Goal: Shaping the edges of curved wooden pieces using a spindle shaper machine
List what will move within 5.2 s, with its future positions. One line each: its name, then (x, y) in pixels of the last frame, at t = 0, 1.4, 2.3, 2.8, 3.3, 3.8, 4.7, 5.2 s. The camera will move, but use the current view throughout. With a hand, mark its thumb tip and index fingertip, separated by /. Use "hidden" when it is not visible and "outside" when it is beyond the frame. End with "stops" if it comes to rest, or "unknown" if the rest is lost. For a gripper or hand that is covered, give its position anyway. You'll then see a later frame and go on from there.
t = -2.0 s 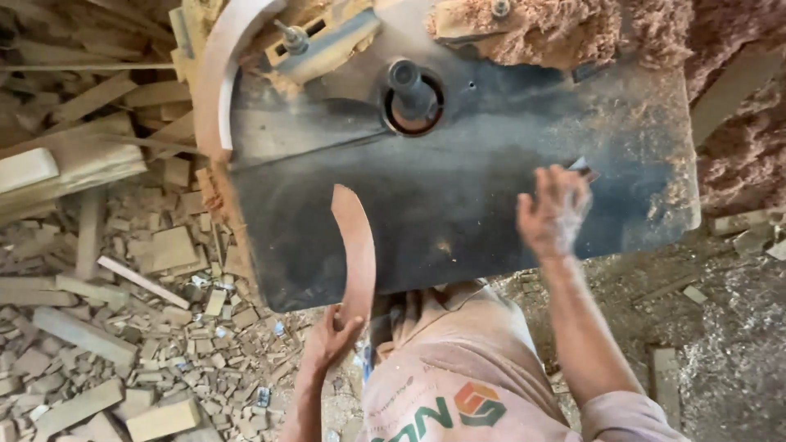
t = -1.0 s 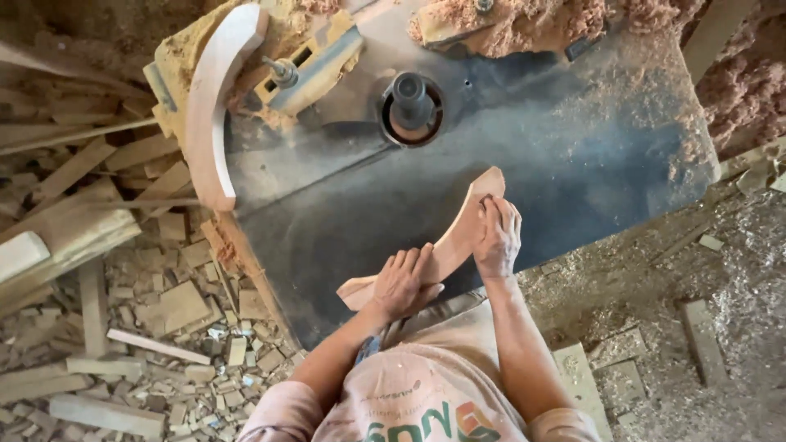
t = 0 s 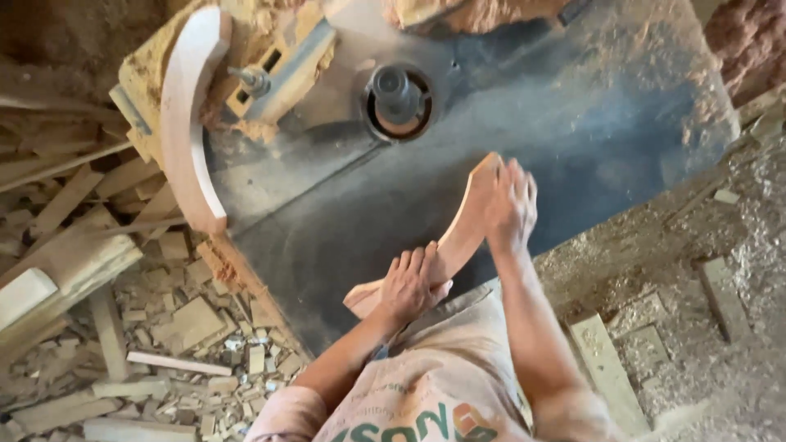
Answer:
curved wooden piece: (447, 258) (450, 252) (414, 229) (402, 238) (372, 218) (355, 204) stops
left hand: (444, 289)/(432, 245) (441, 289)/(431, 245) (416, 264)/(379, 252) (415, 264)/(373, 261) (387, 243)/(348, 241) (367, 231)/(330, 225) stops
right hand: (498, 181)/(501, 166) (555, 210)/(554, 202) (508, 221)/(510, 205) (465, 185)/(475, 191) (434, 151)/(442, 163) (419, 139)/(427, 153) (406, 140)/(419, 154) (415, 142)/(425, 157)

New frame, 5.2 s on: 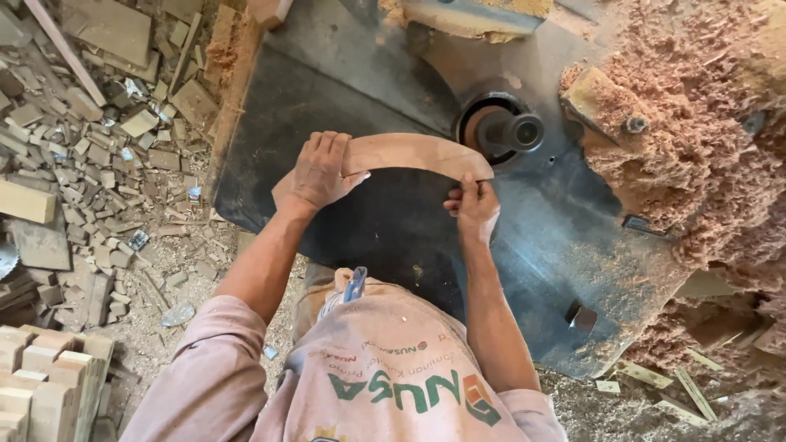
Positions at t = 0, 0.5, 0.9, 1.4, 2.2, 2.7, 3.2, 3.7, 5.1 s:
curved wooden piece: (383, 150) (384, 147) (381, 144) (376, 137) (389, 147) (386, 144) (382, 140) (377, 134) (383, 144)
right hand: (470, 173)/(462, 187) (471, 168)/(463, 185) (466, 162)/(458, 183) (459, 157)/(453, 174) (472, 168)/(464, 186) (468, 163)/(460, 182) (464, 158)/(457, 177) (462, 153)/(455, 172) (472, 167)/(464, 181)

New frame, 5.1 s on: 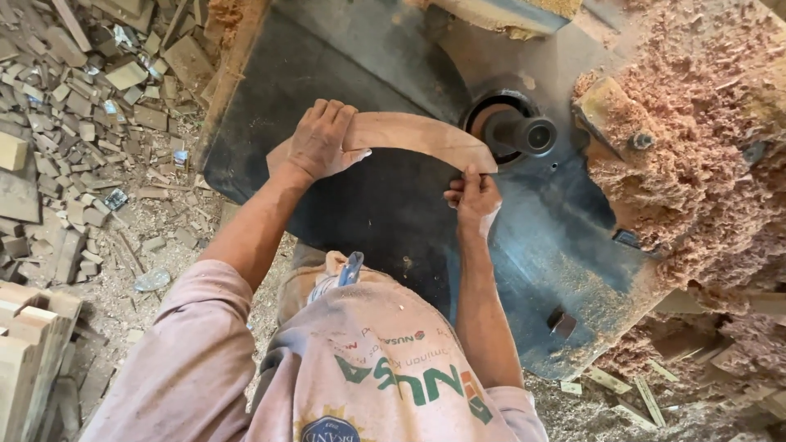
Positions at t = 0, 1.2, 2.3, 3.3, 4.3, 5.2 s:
right hand: (474, 165)/(464, 178) (474, 166)/(464, 178) (469, 154)/(459, 170) (474, 169)/(464, 182) (470, 157)/(461, 173) (466, 150)/(457, 167)

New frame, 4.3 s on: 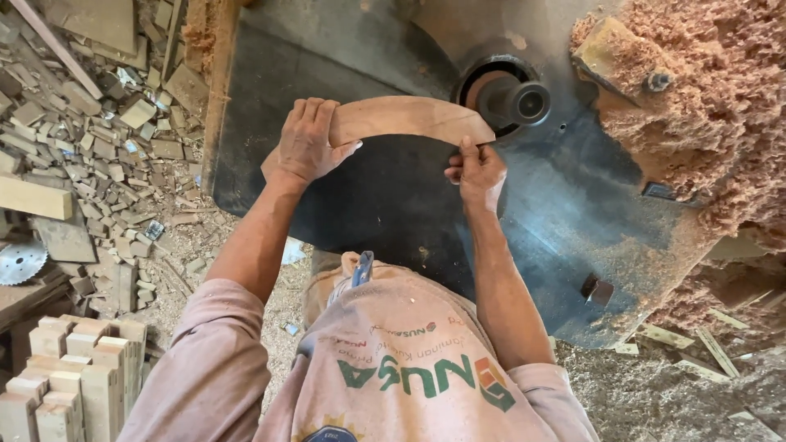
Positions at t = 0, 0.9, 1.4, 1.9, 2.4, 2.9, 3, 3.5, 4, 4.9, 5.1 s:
curved wooden piece: (376, 115) (371, 111) (365, 107) (351, 123) (377, 203) (367, 190) (365, 185) (368, 186) (380, 198) (369, 127) (373, 117)
left hand: (350, 147)/(336, 108) (346, 143)/(328, 104) (341, 140)/(324, 102) (323, 154)/(303, 119) (305, 205)/(298, 183) (342, 205)/(342, 166) (342, 199)/(347, 163) (358, 202)/(351, 155) (372, 217)/(358, 178) (361, 151)/(339, 110) (363, 142)/(340, 100)
right hand: (466, 135)/(460, 153) (459, 129)/(454, 148) (456, 124)/(451, 146) (435, 147)/(431, 164) (438, 243)/(462, 215) (445, 262)/(452, 263) (440, 273)/(455, 266) (436, 267)/(448, 248) (460, 253)/(456, 257) (469, 164)/(461, 178) (471, 153)/(463, 170)

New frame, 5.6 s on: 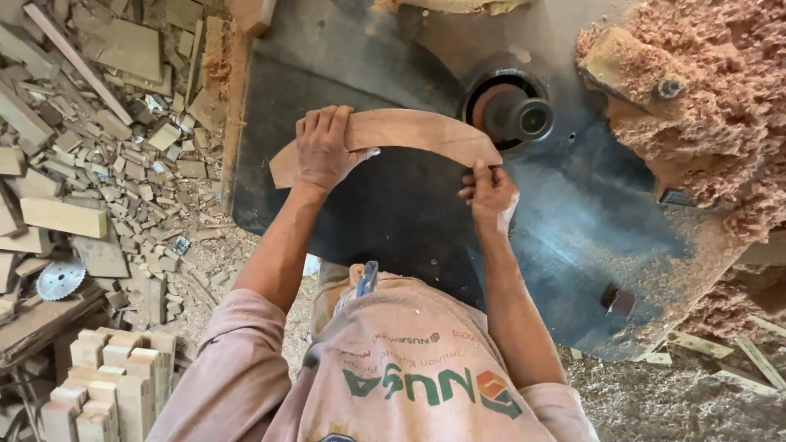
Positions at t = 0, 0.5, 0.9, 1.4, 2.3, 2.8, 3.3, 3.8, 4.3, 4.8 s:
curved wooden piece: (383, 126) (384, 125) (382, 122) (380, 119) (376, 113) (374, 111) (381, 120) (379, 116) (375, 111) (337, 118)
left hand: (375, 151)/(349, 111) (375, 150)/(349, 110) (373, 146)/(347, 108) (370, 141)/(344, 107) (364, 138)/(338, 102) (361, 136)/(334, 100) (367, 144)/(343, 108) (365, 143)/(338, 105) (360, 138)/(333, 102) (327, 144)/(292, 110)
right hand: (482, 159)/(473, 177) (481, 154)/(474, 172) (478, 150)/(471, 169) (477, 146)/(468, 166) (471, 138)/(464, 159) (469, 136)/(462, 155) (476, 148)/(467, 165) (472, 142)/(465, 160) (467, 135)/(460, 154) (429, 143)/(428, 153)

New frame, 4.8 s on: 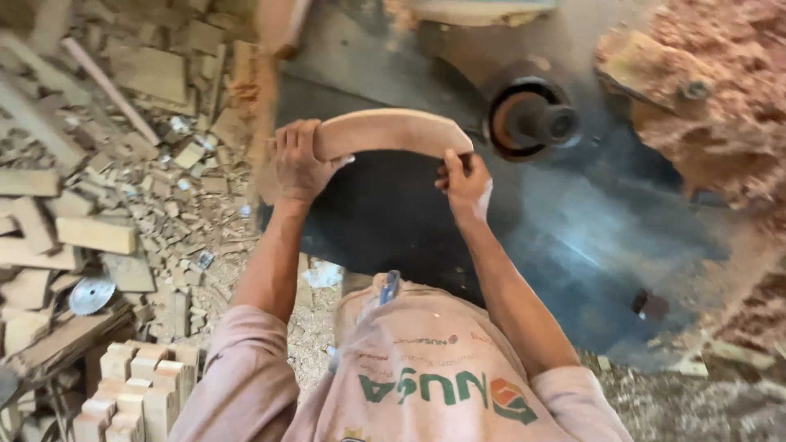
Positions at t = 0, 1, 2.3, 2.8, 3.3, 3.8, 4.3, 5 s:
curved wooden piece: (361, 130) (225, 111) (190, 68) hidden hidden hidden hidden hidden
curved wooden piece: (280, 22) (280, 22) outside (398, 127) (458, 318) (472, 319) (463, 316) (512, 316)
small dark sandpaper piece: (650, 304) (650, 304) (650, 304) (650, 304) (650, 304) (650, 304) (667, 305) hidden
left hand: (351, 156)/(318, 125) (225, 152)/(201, 159) outside (489, 212)/(510, 186) unknown
right hand: (451, 151)/(450, 161) (301, 140)/(306, 124) (305, 145)/(312, 129) unknown

